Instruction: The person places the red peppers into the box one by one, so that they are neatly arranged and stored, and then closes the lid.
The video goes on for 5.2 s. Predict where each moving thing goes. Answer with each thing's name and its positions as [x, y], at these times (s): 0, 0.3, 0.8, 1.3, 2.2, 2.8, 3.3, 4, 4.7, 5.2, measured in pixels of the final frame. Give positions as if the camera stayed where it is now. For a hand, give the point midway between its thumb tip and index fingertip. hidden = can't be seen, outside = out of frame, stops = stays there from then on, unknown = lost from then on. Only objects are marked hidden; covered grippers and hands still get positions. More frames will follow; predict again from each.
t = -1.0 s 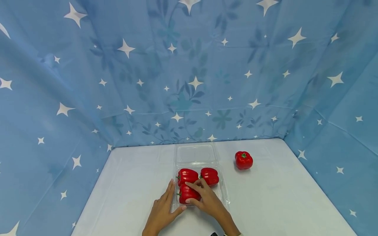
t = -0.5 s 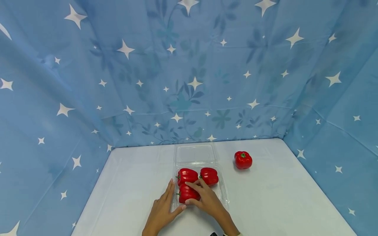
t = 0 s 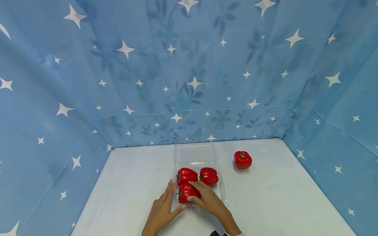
right hand: [191, 191] [190, 191] [189, 192] [191, 192] [195, 191] [217, 172] [242, 163] [247, 161] stops

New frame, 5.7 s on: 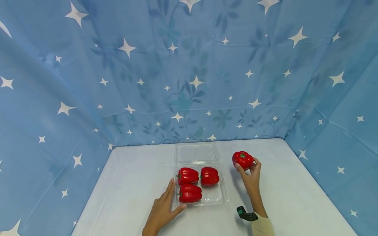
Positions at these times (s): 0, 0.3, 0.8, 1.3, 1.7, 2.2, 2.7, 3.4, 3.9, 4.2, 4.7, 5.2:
red bell pepper: [243, 161] [240, 162] [230, 167] [223, 174] [218, 181] [216, 186] [214, 189] stops
right hand: [248, 162] [245, 163] [238, 167] [228, 174] [221, 179] [217, 185] [214, 189] [213, 191] [213, 192] [213, 191] [215, 187] [218, 181]

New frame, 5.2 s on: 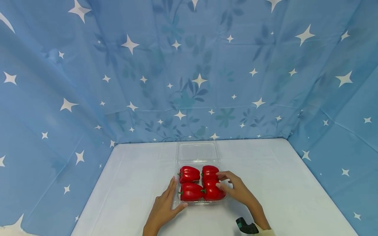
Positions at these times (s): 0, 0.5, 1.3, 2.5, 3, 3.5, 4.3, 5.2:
clear plastic box with hinged lid: [200, 173] [200, 173] [200, 173] [200, 170] [201, 172] [201, 180] [201, 182] [202, 183]
right hand: [220, 181] [225, 168] [225, 154] [225, 151] [228, 151] [229, 163] [228, 168] [230, 170]

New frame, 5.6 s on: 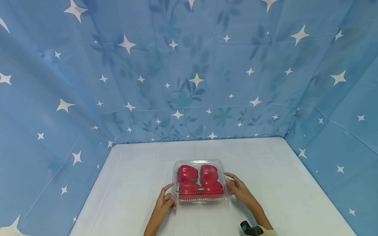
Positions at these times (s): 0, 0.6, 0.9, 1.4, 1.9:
right hand: [229, 178] [229, 188] [228, 188] [231, 191] [231, 202]

